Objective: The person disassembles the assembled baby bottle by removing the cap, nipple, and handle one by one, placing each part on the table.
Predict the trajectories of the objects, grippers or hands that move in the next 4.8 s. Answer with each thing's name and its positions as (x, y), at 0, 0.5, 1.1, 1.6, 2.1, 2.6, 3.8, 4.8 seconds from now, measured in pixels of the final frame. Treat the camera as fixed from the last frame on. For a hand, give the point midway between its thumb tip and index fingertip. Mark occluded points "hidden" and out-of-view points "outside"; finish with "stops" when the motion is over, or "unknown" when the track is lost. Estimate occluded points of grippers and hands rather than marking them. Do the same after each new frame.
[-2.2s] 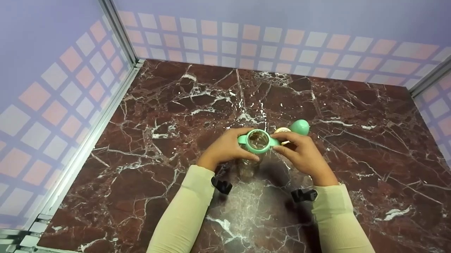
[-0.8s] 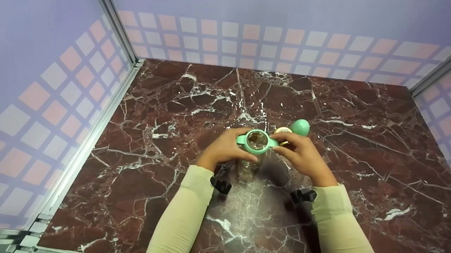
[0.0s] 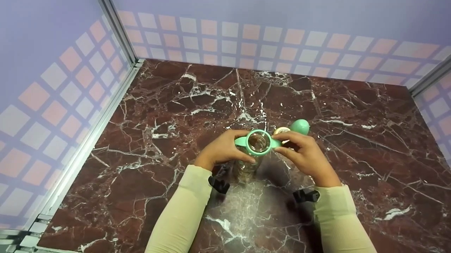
green bottle handle ring: (259, 142) (261, 141) (270, 132) (283, 121) (289, 117) (291, 118) (298, 121) (301, 122)
right hand: (271, 142) (275, 141) (283, 134) (294, 126) (299, 123) (301, 123) (305, 125) (308, 127)

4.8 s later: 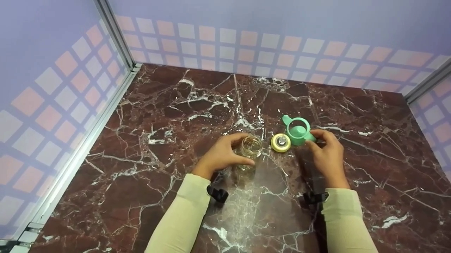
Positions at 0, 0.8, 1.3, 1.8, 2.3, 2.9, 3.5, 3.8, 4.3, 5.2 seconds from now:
right hand: (306, 133) (305, 136) (304, 137) (304, 139) (304, 140) (304, 140) (304, 140) (304, 140) (304, 137) (292, 137)

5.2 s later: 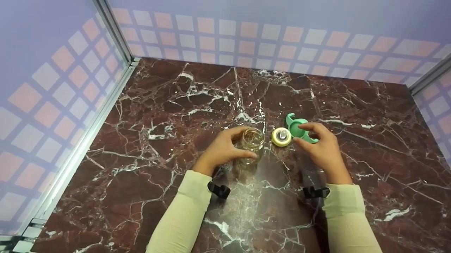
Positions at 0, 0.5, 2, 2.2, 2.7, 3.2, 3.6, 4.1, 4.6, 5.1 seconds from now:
clear baby bottle body: (250, 148) (252, 148) (256, 150) (256, 150) (257, 149) (257, 149) (256, 150) (255, 149) (258, 144) (259, 140)
right hand: (294, 130) (287, 133) (267, 143) (265, 144) (261, 144) (260, 144) (259, 143) (258, 143) (259, 140) (260, 136)

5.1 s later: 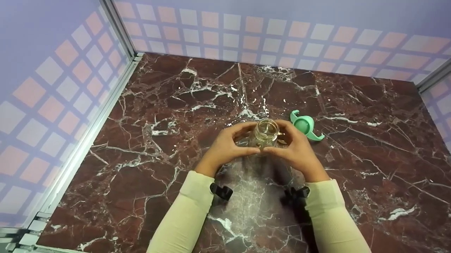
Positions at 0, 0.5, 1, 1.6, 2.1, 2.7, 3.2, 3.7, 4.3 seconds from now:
clear baby bottle body: (263, 137) (268, 132) (272, 123) (274, 119) stops
right hand: (265, 133) (269, 128) (273, 119) (275, 112) stops

